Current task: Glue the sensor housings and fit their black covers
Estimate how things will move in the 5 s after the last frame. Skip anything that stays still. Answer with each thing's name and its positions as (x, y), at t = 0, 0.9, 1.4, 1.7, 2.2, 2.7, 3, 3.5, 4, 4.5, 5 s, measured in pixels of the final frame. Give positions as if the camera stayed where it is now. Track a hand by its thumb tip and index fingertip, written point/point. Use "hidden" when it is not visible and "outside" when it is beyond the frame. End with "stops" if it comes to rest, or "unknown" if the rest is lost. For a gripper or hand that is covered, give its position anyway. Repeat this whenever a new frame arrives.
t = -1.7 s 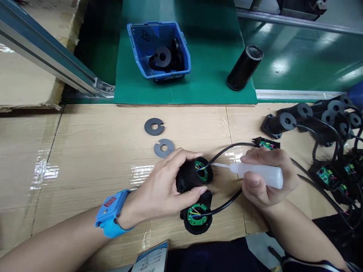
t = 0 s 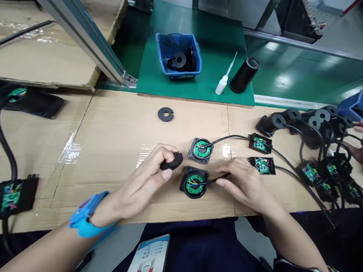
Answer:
black sensor housing with cable: (194, 183) (197, 184) (200, 180) (201, 179) (201, 180) (196, 180) stops
black slotted ring cover: (172, 161) (197, 194) (200, 186) (201, 186) (201, 187) (196, 183) stops
black slotted ring cover: (166, 114) (166, 114) (166, 114) (166, 114) (166, 114) (166, 114) (166, 114) (200, 127) (200, 132) (196, 135) (194, 147)
left hand: (171, 168)/(173, 168) (196, 212)/(197, 196) (203, 197)/(208, 174) (202, 195)/(209, 174) (197, 196)/(206, 177) (197, 202)/(203, 176) (181, 147)/(184, 131) (199, 136)/(204, 120) (200, 148)/(207, 127) (197, 147)/(200, 125) (197, 163)/(202, 138)
right hand: (218, 180)/(217, 175) (218, 187)/(220, 185) (218, 186)/(219, 184) (216, 201)/(217, 192) (205, 200)/(205, 190) (209, 205)/(204, 190) (210, 206)/(203, 190) (209, 196)/(205, 193) (210, 188)/(207, 191) (211, 191)/(203, 191) (212, 191)/(206, 191)

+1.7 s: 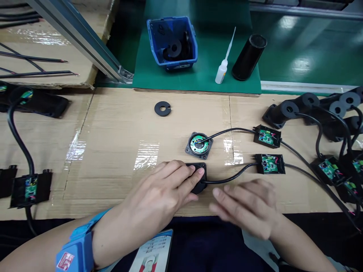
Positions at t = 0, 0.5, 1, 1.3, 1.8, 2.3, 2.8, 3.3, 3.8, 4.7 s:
black sensor housing with cable: (199, 145) (199, 145) (199, 145) (199, 145) (199, 145) (199, 145) (199, 145) (193, 150) stops
black slotted ring cover: (163, 109) (163, 109) (163, 109) (163, 109) (192, 119) (192, 125) (187, 128) (187, 142) stops
left hand: (197, 192)/(205, 170) (192, 193)/(202, 174) (193, 200)/(198, 173) (175, 142)/(177, 125) (188, 129)/(198, 111) (190, 143)/(201, 119) (187, 142)/(193, 118) (190, 159)/(195, 132) (199, 158)/(199, 133) (194, 145)/(203, 129)
right hand: (212, 199)/(213, 190) (201, 198)/(201, 187) (205, 202)/(200, 187) (206, 204)/(199, 187) (204, 194)/(201, 191) (205, 186)/(203, 188) (206, 189)/(199, 188) (207, 189)/(202, 188) (210, 185)/(206, 190) (203, 161)/(199, 148)

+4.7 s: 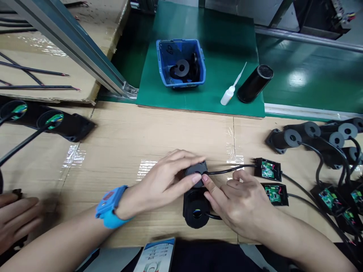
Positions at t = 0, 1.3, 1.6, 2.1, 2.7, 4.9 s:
black slotted ring cover: (195, 174) (201, 182) (202, 184) (205, 182) (201, 179) (205, 171)
left hand: (201, 176)/(210, 159) (189, 177)/(208, 176) (188, 179)/(207, 177) (190, 175)/(206, 173) (186, 172)/(202, 170) (198, 184)/(206, 180)
right hand: (209, 195)/(205, 177) (215, 192)/(207, 180) (216, 191)/(209, 182) (221, 216)/(211, 200) (225, 224)/(225, 213) unknown

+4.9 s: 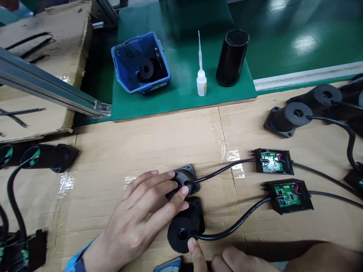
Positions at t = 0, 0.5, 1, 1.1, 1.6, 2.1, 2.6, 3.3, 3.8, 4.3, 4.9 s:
black sensor housing with cable: hidden hidden (185, 226) (185, 228) (177, 241) (177, 241) (177, 241) (177, 241) (177, 241) (177, 241) (173, 267)
black sensor housing with cable: (184, 181) (182, 180) (182, 181) (183, 182) (165, 243) outside outside outside outside (205, 222) (209, 199)
black slotted ring cover: hidden hidden (183, 234) (182, 236) hidden hidden hidden hidden hidden (171, 257) (172, 248)
black slotted ring cover: (181, 182) (179, 182) (180, 183) (181, 181) (164, 225) (167, 246) (170, 271) (174, 269) outside (207, 197) (210, 178)
left hand: (178, 199)/(186, 193) (177, 198)/(185, 191) (181, 198)/(190, 189) (185, 200)/(194, 187) (151, 255)/(177, 230) outside/(175, 270) outside/(161, 256) outside unknown

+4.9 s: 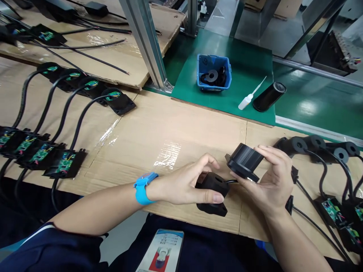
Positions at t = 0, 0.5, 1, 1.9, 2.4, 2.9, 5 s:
black sensor housing with cable: (212, 193) (214, 192) (213, 193) (218, 183) (222, 193) (220, 185) hidden
black sensor housing with cable: (244, 163) (246, 163) (246, 164) (244, 167) (240, 175) (221, 159) (281, 151)
black slotted ring cover: (216, 181) (219, 180) (219, 181) (220, 184) (221, 186) (221, 187) hidden
black slotted ring cover: (250, 151) (252, 151) (254, 152) (268, 156) (280, 169) (237, 160) (296, 150)
left hand: (224, 202)/(222, 174) (225, 201)/(212, 181) (224, 200)/(211, 185) (227, 198)/(222, 156) (235, 189)/(231, 154) (219, 169)/(224, 146) (275, 161)/(289, 144)
right hand: (234, 169)/(257, 149) (236, 169)/(258, 150) (233, 170)/(258, 149) (239, 168)/(254, 159) (221, 191)/(244, 167) (228, 212)/(230, 191) (332, 229)/(346, 224)

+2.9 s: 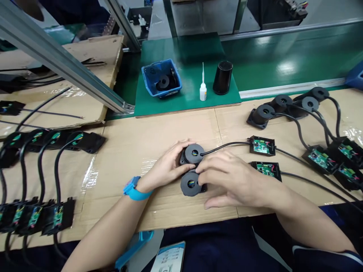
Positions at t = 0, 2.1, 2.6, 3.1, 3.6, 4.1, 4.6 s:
black sensor housing with cable: (192, 156) (255, 122) (267, 119) stops
black slotted ring cover: (195, 153) (263, 117) (273, 117) stops
black sensor housing with cable: (85, 141) (85, 141) (85, 141) (85, 141) (85, 141) (78, 143) (120, 141)
black sensor housing with cable: (58, 140) (58, 140) (58, 140) (58, 140) (58, 140) (50, 144) (100, 151)
left hand: (195, 165)/(194, 142) (253, 134)/(261, 113) (235, 172)/(234, 137) (2, 257)/outside outside/(38, 269) (57, 143)/(56, 134) (113, 165)/(123, 140)
right hand: (203, 204)/(200, 184) (326, 178)/(340, 167) unknown

